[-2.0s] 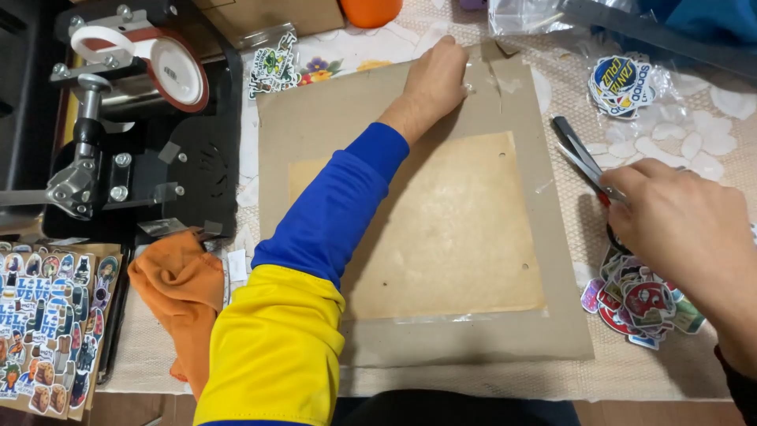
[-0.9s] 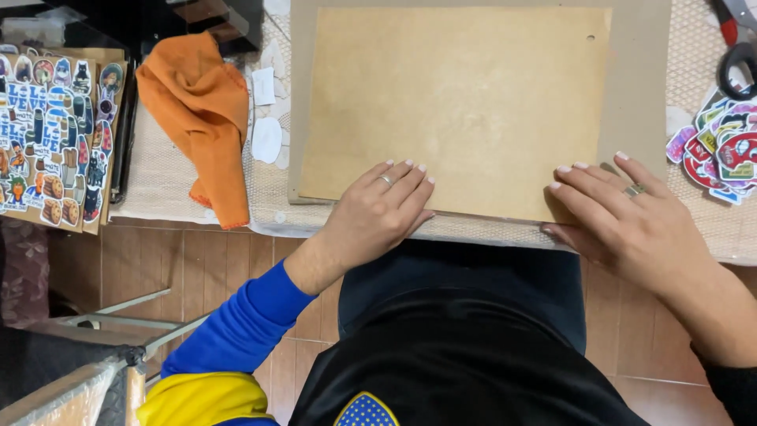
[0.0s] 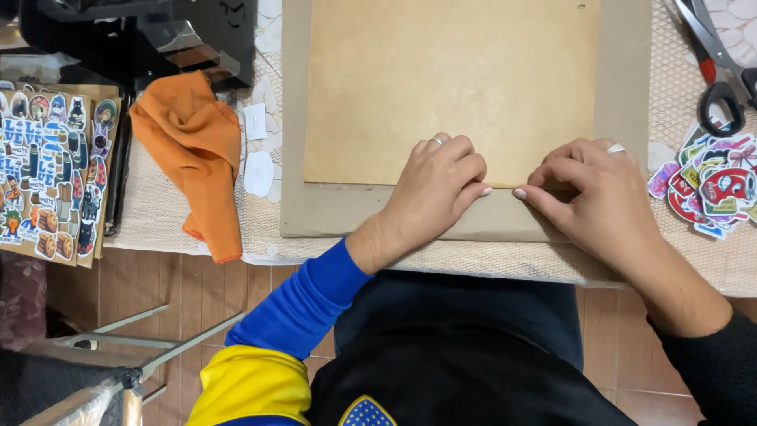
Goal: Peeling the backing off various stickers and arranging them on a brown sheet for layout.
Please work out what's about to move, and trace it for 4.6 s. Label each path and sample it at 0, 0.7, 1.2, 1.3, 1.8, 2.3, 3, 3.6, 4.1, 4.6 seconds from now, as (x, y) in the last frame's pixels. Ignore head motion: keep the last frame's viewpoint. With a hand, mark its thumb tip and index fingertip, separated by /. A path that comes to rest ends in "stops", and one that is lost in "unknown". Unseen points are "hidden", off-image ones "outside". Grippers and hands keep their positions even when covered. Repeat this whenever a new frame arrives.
left hand: (491, 186)/(473, 184) (494, 181)/(470, 182) (494, 183)/(471, 182) (493, 183)/(469, 183) (492, 182)/(469, 181) (453, 192)/(441, 182) (448, 182)/(423, 180) (448, 183)/(421, 181) (411, 180)/(392, 180) (412, 180)/(393, 183)
right hand: (519, 193)/(536, 191) (528, 182)/(563, 192) (555, 188)/(585, 192) (552, 189)/(595, 196) (616, 170)/(640, 169) (491, 191)/(500, 182) (452, 184)/(482, 194) (457, 191)/(470, 175) (425, 188)/(457, 186) (462, 180)/(478, 177)

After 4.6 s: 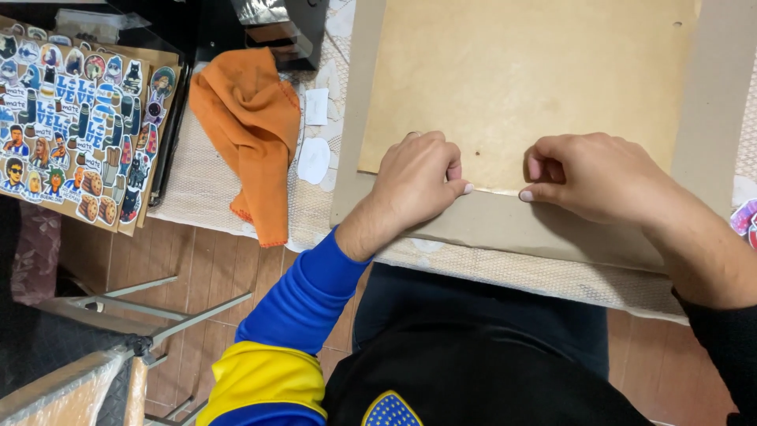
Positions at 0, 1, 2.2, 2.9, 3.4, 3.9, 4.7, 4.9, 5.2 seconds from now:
glossy brown paper sheet: (526, 95) (529, 92) (528, 98) (532, 96) (533, 96) (539, 92) (546, 126) (561, 130) (565, 136)
left hand: (469, 185)/(450, 186) (431, 181)/(410, 172) (467, 258)/(436, 198) (431, 220)/(376, 144) (483, 261)/(458, 176) (457, 242)/(394, 154) (570, 226)/(577, 215) (533, 208)/(527, 197) (445, 170)/(449, 166)
right hand: (525, 192)/(542, 190) (453, 187)/(497, 180) (437, 179)/(483, 172) (444, 185)/(485, 170) (485, 176)/(485, 156) (540, 267)/(574, 177) (646, 272)/(634, 242) (707, 278)/(661, 252) (721, 260)/(720, 263)

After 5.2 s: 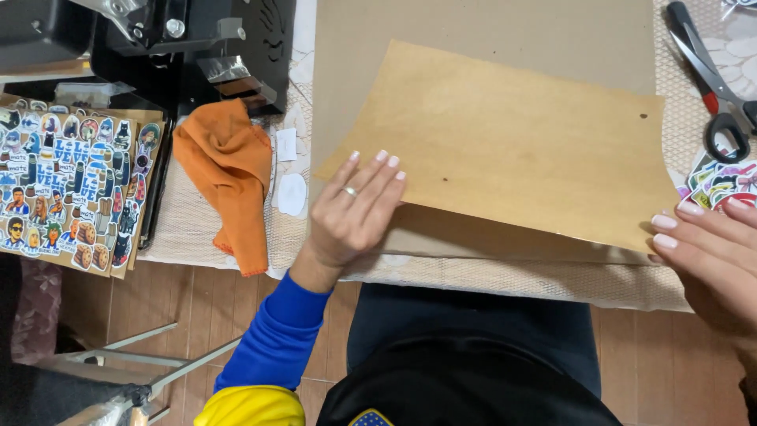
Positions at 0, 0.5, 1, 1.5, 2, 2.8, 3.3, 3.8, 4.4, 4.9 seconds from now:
glossy brown paper sheet: (503, 144) (508, 135) (507, 127) (508, 124) (507, 127) (494, 117) outside (513, 115) (480, 136) (489, 139)
left hand: (399, 183)/(404, 180) (310, 178)/(321, 144) (440, 207)/(388, 138) (439, 195)/(447, 178) (330, 284)/(346, 269) (480, 211)/(470, 137) (389, 80)/(403, 33) (353, 15)/(358, 31) (494, 91)/(498, 45) (434, 100)/(401, 54)
right hand: (664, 241)/(662, 243) (632, 250)/(613, 231) (596, 240)/(588, 231) (595, 237)/(588, 229) (600, 240)/(587, 228) (623, 115)/(615, 99) unknown

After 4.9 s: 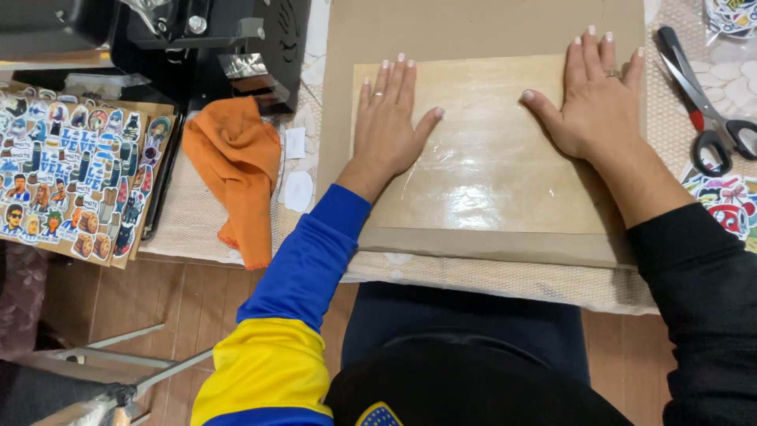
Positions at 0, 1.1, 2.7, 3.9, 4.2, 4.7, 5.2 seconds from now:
glossy brown paper sheet: (485, 144) (485, 144) (485, 144) (488, 156) (486, 160) outside outside
left hand: (438, 110)/(408, 65) (417, 229)/(419, 171) (396, 250)/(392, 180) (475, 104)/(458, 62) (469, 104)/(459, 80) outside outside
right hand: (521, 93)/(574, 41) (534, 89)/(599, 41) (539, 94)/(597, 43) (634, 46)/(649, 21) (627, 84)/(642, 67) outside outside

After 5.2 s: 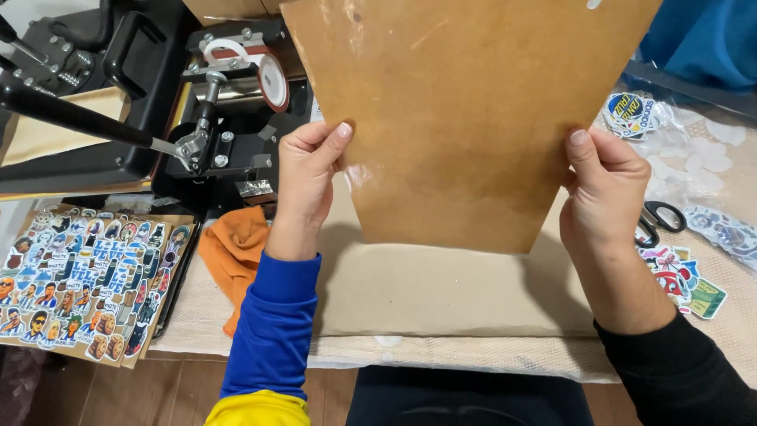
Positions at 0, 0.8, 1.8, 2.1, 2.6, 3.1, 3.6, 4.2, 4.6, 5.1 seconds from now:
glossy brown paper sheet: (461, 106) (476, 191) (484, 234) stops
yellow and red rectangular sticker: hidden hidden (289, 239) (380, 255) (405, 191) (396, 203) stops
left hand: (348, 126)/(346, 140) (389, 328)/(393, 309) (297, 256)/(291, 241) (366, 256)/(363, 226) (392, 245)/(359, 208) (398, 248)/(358, 200) (399, 249)/(356, 199) (399, 248)/(366, 200) (398, 246)/(377, 206) (414, 243)/(379, 204)
right hand: (574, 133)/(565, 130) (446, 106)/(447, 108) (428, 250)/(411, 209) (457, 266)/(440, 238) (410, 188)/(409, 189) (402, 197)/(409, 179) (400, 195)/(408, 178) (398, 194)/(406, 177) (397, 194)/(405, 176) (391, 200)/(406, 180)

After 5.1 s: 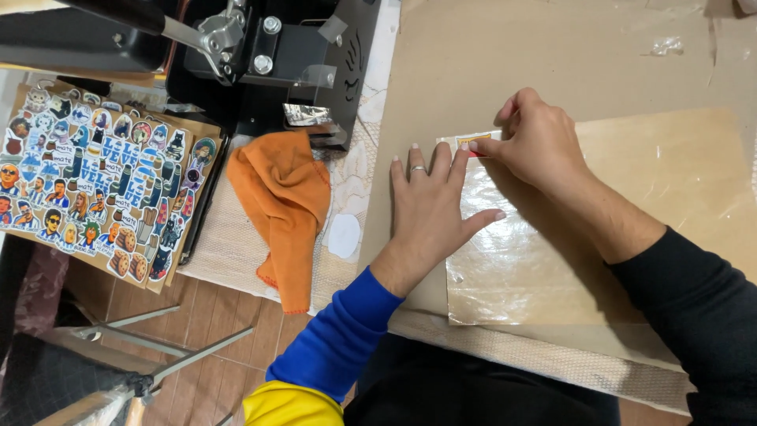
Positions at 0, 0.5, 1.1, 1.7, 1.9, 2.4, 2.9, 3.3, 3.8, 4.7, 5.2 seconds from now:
glossy brown paper sheet: (597, 220) (597, 220) (597, 220) (597, 220) (597, 220) (597, 220) (597, 220) (597, 220) (597, 220) (600, 208) (632, 165)
yellow and red rectangular sticker: (475, 146) (472, 146) (478, 144) (486, 141) (486, 141) (486, 141) (486, 141) (486, 141) (486, 141) (493, 131) hidden
oval lattice pie sticker: (344, 235) (344, 238) (490, 162) (520, 134) (519, 140) (521, 141) (527, 137) (519, 142) (514, 141) (541, 129) (684, 218)
left hand: (502, 215)/(461, 152) (364, 259)/(340, 233) (483, 179)/(496, 164) (512, 193)/(489, 113) (508, 195)/(488, 118) (506, 193)/(503, 126) (508, 193)/(503, 125) (507, 194)/(499, 125) (508, 190)/(505, 140) (486, 161)/(439, 89) (528, 275)/(556, 260)
right hand: (476, 149)/(502, 125) (474, 139)/(499, 126) (527, 174)/(526, 155) (535, 128)/(560, 107) (531, 134)/(559, 110) (533, 137)/(560, 113) (542, 131)/(556, 110) (532, 137)/(554, 111) (528, 138)/(555, 111) (565, 152)/(576, 136) outside

